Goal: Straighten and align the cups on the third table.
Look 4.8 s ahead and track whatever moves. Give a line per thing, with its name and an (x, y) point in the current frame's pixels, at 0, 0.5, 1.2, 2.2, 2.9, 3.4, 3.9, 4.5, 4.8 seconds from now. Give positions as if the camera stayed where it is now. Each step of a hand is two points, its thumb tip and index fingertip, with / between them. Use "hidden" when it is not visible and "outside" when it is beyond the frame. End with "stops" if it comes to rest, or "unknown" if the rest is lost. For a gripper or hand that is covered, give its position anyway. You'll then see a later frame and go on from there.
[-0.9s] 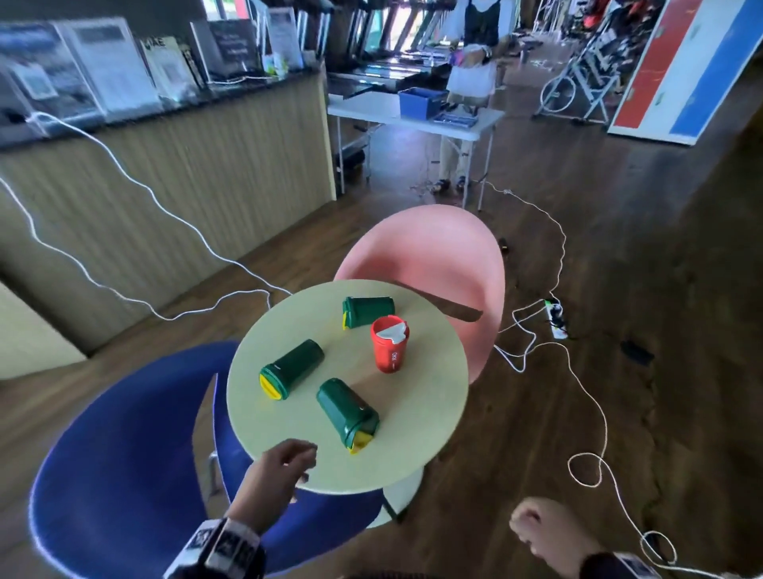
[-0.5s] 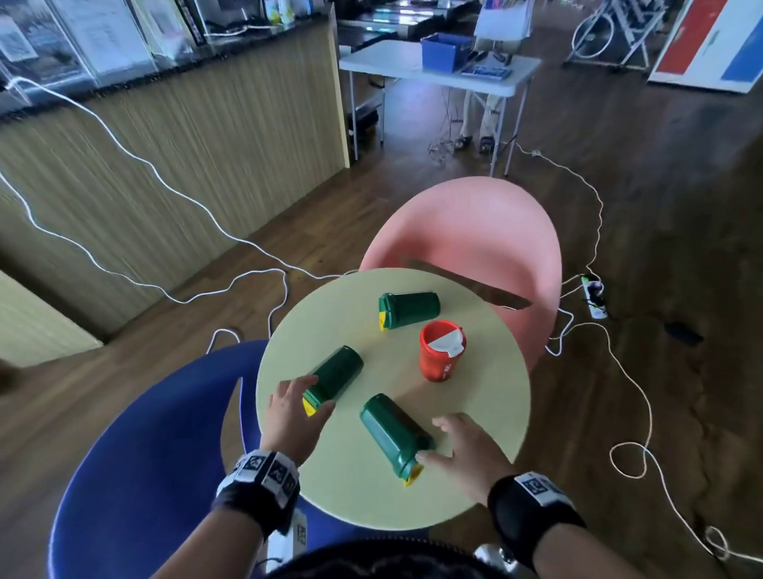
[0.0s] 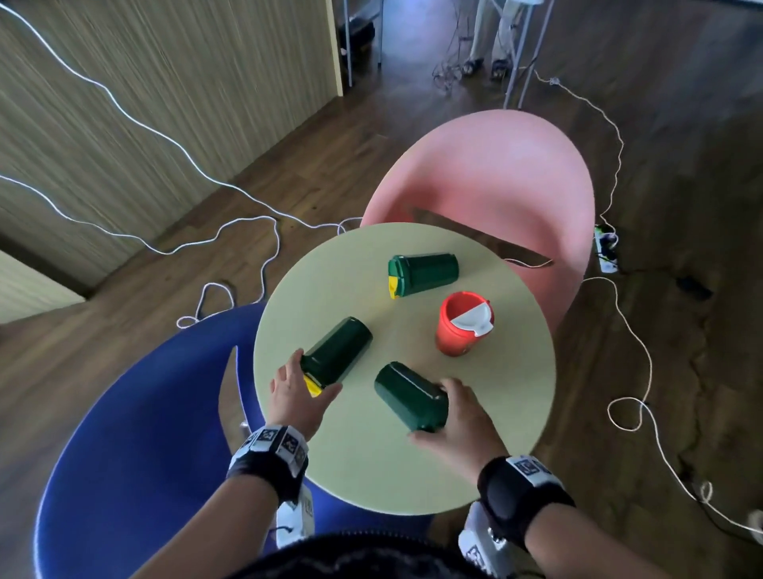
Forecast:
green cup with yellow flap lid: (411, 398) (412, 365) (415, 371) (421, 370) (421, 370) (421, 370) (421, 370) (421, 367) (416, 365)
green cup with yellow flap lid: (335, 355) (335, 352) (383, 312) (391, 321) (388, 320) stops
green cup with yellow flap lid: (423, 275) (423, 275) (423, 275) (420, 272) (407, 270) (411, 274) stops
left hand: (338, 383)/(296, 350) (339, 384)/(305, 350) (396, 328)/(379, 280) (394, 322)/(389, 286) (394, 321)/(388, 286) (394, 323)/(388, 288) (392, 315)/(367, 279) (439, 381)/(400, 346) (421, 378)/(389, 349)
right hand: (412, 439)/(433, 390) (402, 398)/(420, 338) (404, 403)/(422, 343) (419, 273)/(416, 248) (411, 275)/(382, 254) (431, 286)/(398, 255) (435, 261)/(425, 225) (464, 338)/(468, 301) (484, 328)/(460, 293)

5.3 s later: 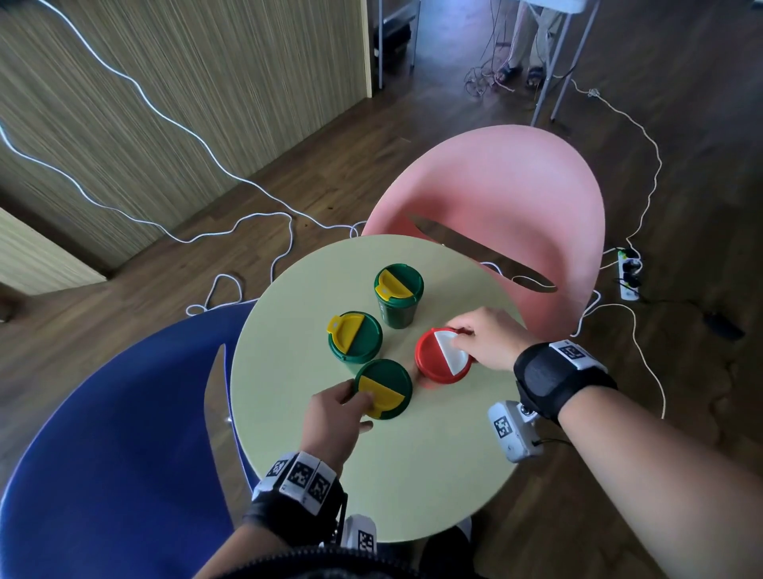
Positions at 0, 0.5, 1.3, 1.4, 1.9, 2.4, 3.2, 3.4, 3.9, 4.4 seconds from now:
green cup with yellow flap lid: (398, 294) (398, 294) (398, 294) (398, 294) (398, 294) (397, 294) (405, 303) (411, 309) (404, 318) (405, 319)
left hand: (367, 399)/(377, 393) (367, 390)/(373, 398) (371, 384)/(377, 388) (370, 384)/(377, 388) (371, 381)/(372, 387) (348, 319)/(330, 310) (339, 329)/(335, 321) (337, 335)/(335, 329) (344, 340)/(343, 337) (345, 338)/(342, 332)
right hand: (463, 341)/(462, 346) (453, 342)/(451, 345) (453, 342)/(453, 351) (451, 342)/(451, 350) (443, 341)/(458, 347) (411, 272)/(387, 263) (398, 278)/(376, 284) (411, 279)/(407, 284) (414, 290)/(415, 299) (415, 297)/(419, 302)

